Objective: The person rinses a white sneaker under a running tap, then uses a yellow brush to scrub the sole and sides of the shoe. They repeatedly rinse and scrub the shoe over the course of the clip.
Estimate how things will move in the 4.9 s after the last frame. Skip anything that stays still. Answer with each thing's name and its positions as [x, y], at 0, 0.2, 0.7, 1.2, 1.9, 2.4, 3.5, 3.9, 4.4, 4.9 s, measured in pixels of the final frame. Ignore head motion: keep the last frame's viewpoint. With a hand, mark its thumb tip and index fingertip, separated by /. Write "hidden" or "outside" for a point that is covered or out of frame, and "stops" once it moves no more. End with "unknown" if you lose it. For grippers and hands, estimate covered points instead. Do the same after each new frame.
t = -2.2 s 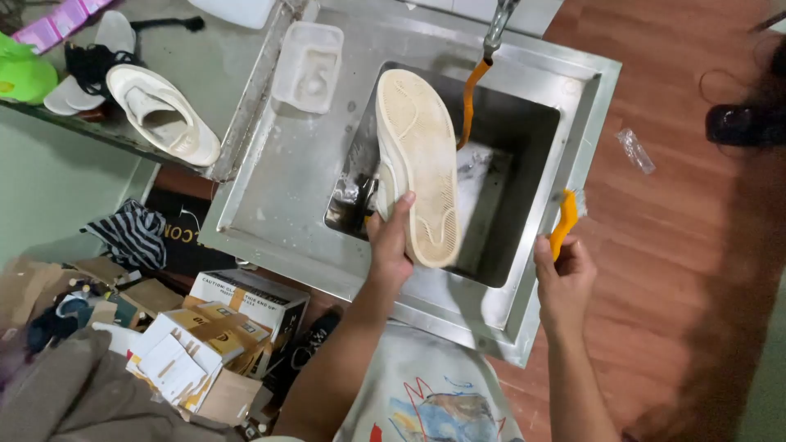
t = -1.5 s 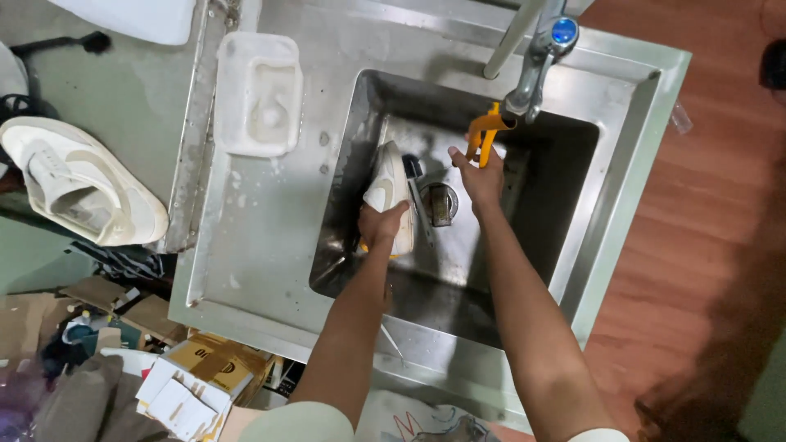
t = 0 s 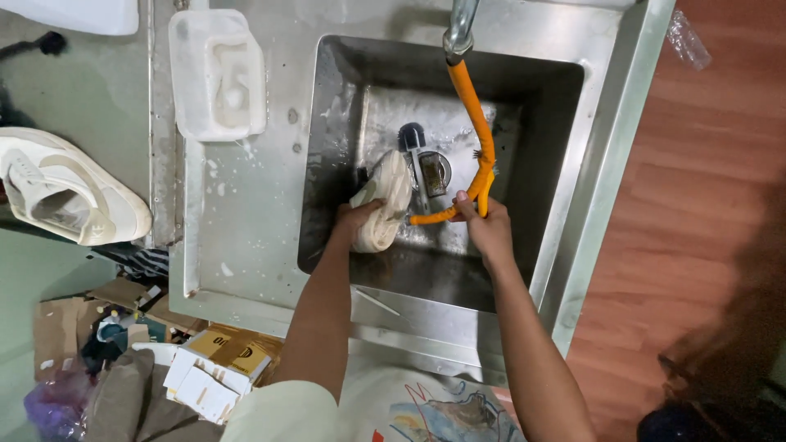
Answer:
white sneaker: [383, 200] [383, 198] [386, 206] [371, 240] [266, 227] [238, 239] [221, 284] [218, 282] [133, 278] [136, 282]
yellow long-handled brush: [484, 194] [481, 181] [489, 173] [481, 233] [441, 229] [446, 167] [436, 155] [430, 153] [456, 176] [460, 190]
orange tap hose: [486, 150] [486, 138] [435, 92] stops
left hand: [382, 203]/[363, 209] [387, 202]/[366, 207] [374, 219]/[367, 223] [320, 293]/[342, 259] [242, 271]/[265, 251] [216, 268]/[235, 262] [187, 361]/[203, 311] [159, 351]/[193, 303] [114, 336]/[95, 304] [138, 342]/[81, 295]
right hand: [457, 189]/[452, 204] [458, 176]/[453, 190] [471, 189]/[477, 181] [481, 257]/[478, 240] [443, 257]/[450, 236] [442, 191]/[449, 174] [427, 181]/[438, 152] [433, 175]/[432, 157] [451, 197]/[456, 189] [452, 221]/[458, 220]

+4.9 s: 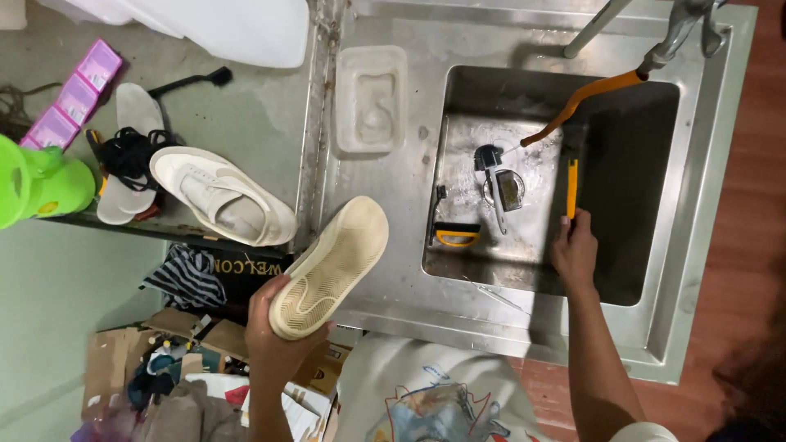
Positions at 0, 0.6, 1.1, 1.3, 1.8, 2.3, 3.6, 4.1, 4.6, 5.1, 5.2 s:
yellow long-handled brush: [572, 190] [472, 175] [385, 115] [388, 118] [380, 142] [380, 296] [382, 285] [377, 278] [385, 270] [387, 266] [368, 260]
left hand: [330, 324]/[288, 279] [330, 326]/[287, 285] [325, 333]/[282, 282] [325, 335]/[286, 289] [330, 324]/[291, 284] [331, 323]/[299, 280] [340, 328]/[307, 286] [336, 326]/[308, 278] [331, 323]/[306, 275] [323, 321]/[300, 272] [327, 319]/[299, 271]
right hand: [567, 218]/[569, 218] [479, 209]/[483, 192] [405, 129]/[398, 112] [405, 132]/[402, 119] [404, 158]/[403, 140] [407, 318]/[391, 288] [406, 302]/[392, 290] [406, 293]/[384, 278] [412, 289]/[396, 269] [409, 286]/[396, 267] [390, 278]/[378, 259]

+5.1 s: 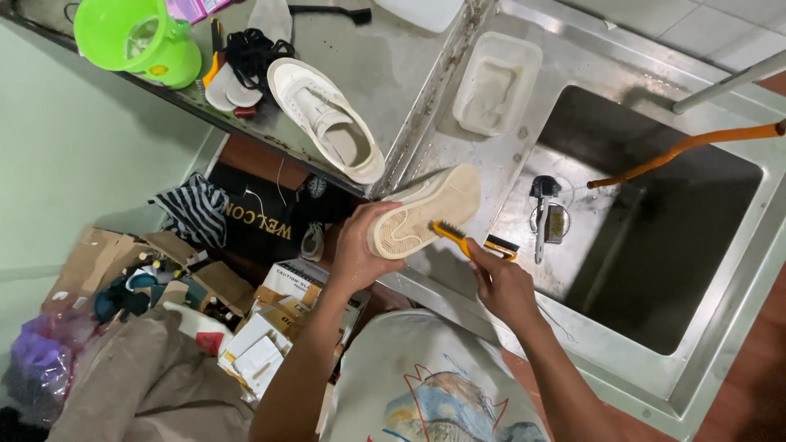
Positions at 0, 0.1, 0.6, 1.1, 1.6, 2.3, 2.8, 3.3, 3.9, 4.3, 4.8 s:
yellow long-handled brush: [457, 239] [441, 227] [457, 234] [458, 235] [451, 218] [451, 219] [449, 227] [451, 246] [447, 230] [443, 217] [445, 219]
left hand: [397, 263]/[396, 208] [401, 262]/[396, 206] [400, 259]/[396, 203] [399, 259]/[394, 202] [401, 255]/[398, 197] [401, 256]/[398, 199] [400, 256]/[393, 198] [400, 262]/[389, 207] [391, 252]/[393, 197] [392, 248]/[395, 190] [396, 245]/[399, 187]
right hand: [473, 265]/[466, 243] [457, 251]/[451, 230] [479, 257]/[467, 235] [477, 261]/[468, 240] [471, 243]/[461, 221] [472, 242]/[460, 222] [469, 251]/[457, 229] [469, 270]/[459, 250] [470, 252]/[457, 228] [463, 238]/[454, 218] [467, 242]/[455, 218]

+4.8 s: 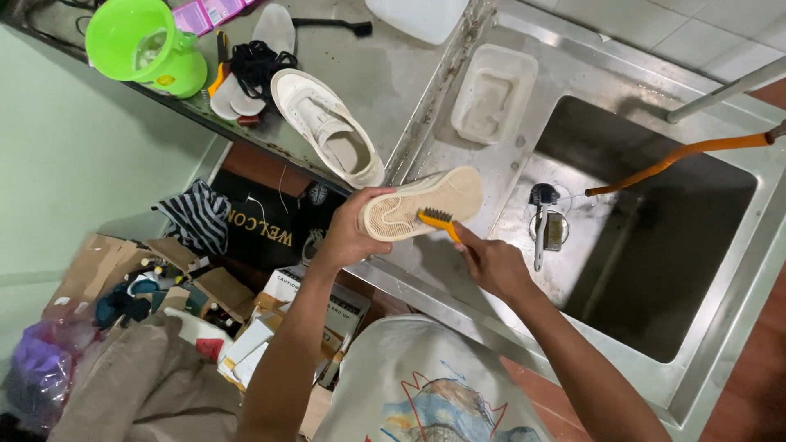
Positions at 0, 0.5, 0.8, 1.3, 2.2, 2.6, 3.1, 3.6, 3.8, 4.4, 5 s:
white sneaker: [421, 204] [423, 202] [427, 203] [438, 207] [436, 222] [447, 245] [451, 245] [453, 247] [454, 248] [459, 244] [459, 242]
yellow long-handled brush: [443, 226] [437, 237] [440, 234] [448, 227] [460, 259] [471, 270] [468, 278] [460, 269] [466, 279] [466, 272] [460, 265]
left hand: [394, 250]/[398, 193] [392, 245]/[397, 188] [396, 247]/[404, 190] [409, 256]/[410, 196] [416, 274]/[412, 221] [426, 298]/[422, 242] [428, 302]/[430, 244] [433, 302]/[430, 245] [431, 303]/[431, 245] [434, 300]/[437, 242] [431, 299]/[435, 239]
right hand: [465, 248]/[453, 224] [456, 262]/[448, 239] [462, 265]/[454, 237] [473, 250]/[458, 227] [470, 272]/[463, 261] [493, 279]/[494, 303] [481, 287]/[497, 312] [473, 278]/[492, 306] [479, 288]/[502, 315] [474, 279]/[500, 309] [470, 272]/[495, 302]

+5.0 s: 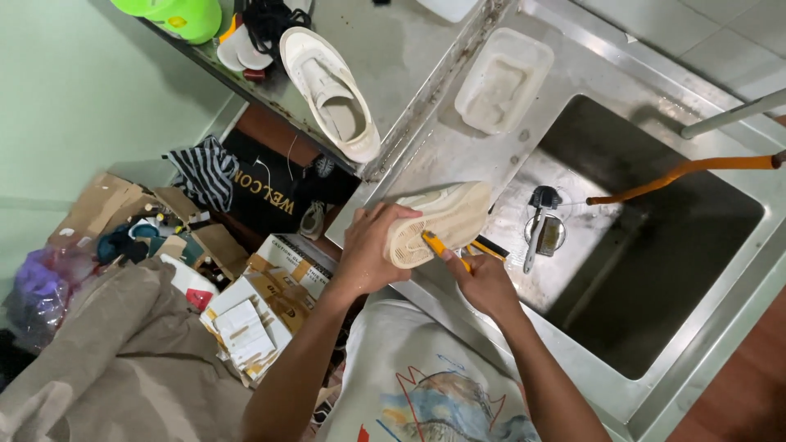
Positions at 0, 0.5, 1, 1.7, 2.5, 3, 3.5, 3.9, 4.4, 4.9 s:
yellow long-handled brush: [440, 248] [445, 249] [450, 255] [457, 261] [448, 245] [448, 252] [443, 254] [443, 258] [442, 271] [448, 258]
right hand: [448, 256]/[469, 290] [451, 258]/[472, 291] [453, 263]/[474, 295] [453, 259]/[473, 301] [455, 248]/[470, 283] [448, 254]/[473, 288] [447, 259]/[468, 294] [443, 264]/[467, 300] [448, 275]/[473, 311] [450, 257]/[472, 295]

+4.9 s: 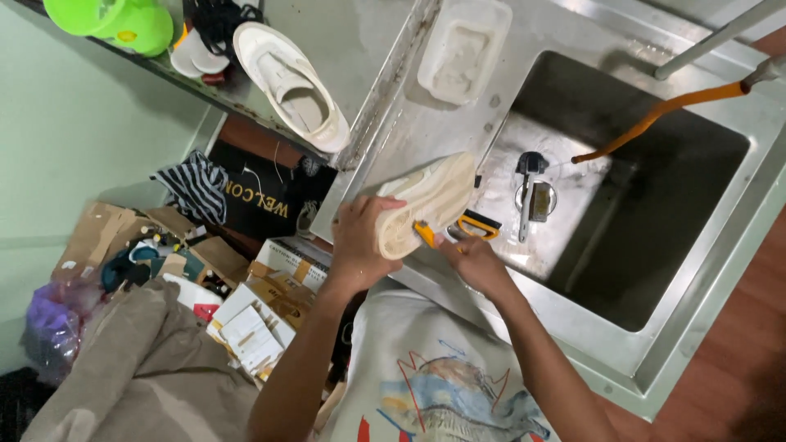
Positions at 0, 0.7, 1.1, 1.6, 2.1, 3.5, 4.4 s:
white sneaker: [425, 203] [424, 202] [423, 201] [426, 210] [429, 222] [419, 219] [408, 240]
yellow long-handled brush: [429, 236] [434, 233] [425, 238] [428, 256] [444, 262] [451, 273] [431, 265]
left hand: [393, 263]/[399, 207] [391, 259]/[397, 205] [392, 257]/[395, 201] [402, 273]/[396, 216] [407, 287]/[410, 248] [397, 282]/[378, 230] [393, 292]/[394, 234]
right hand: [431, 234]/[458, 269] [440, 241]/[461, 271] [437, 247]/[459, 273] [426, 258]/[430, 260] [443, 263]/[446, 265] [456, 279]/[447, 266] [430, 269]/[438, 257]

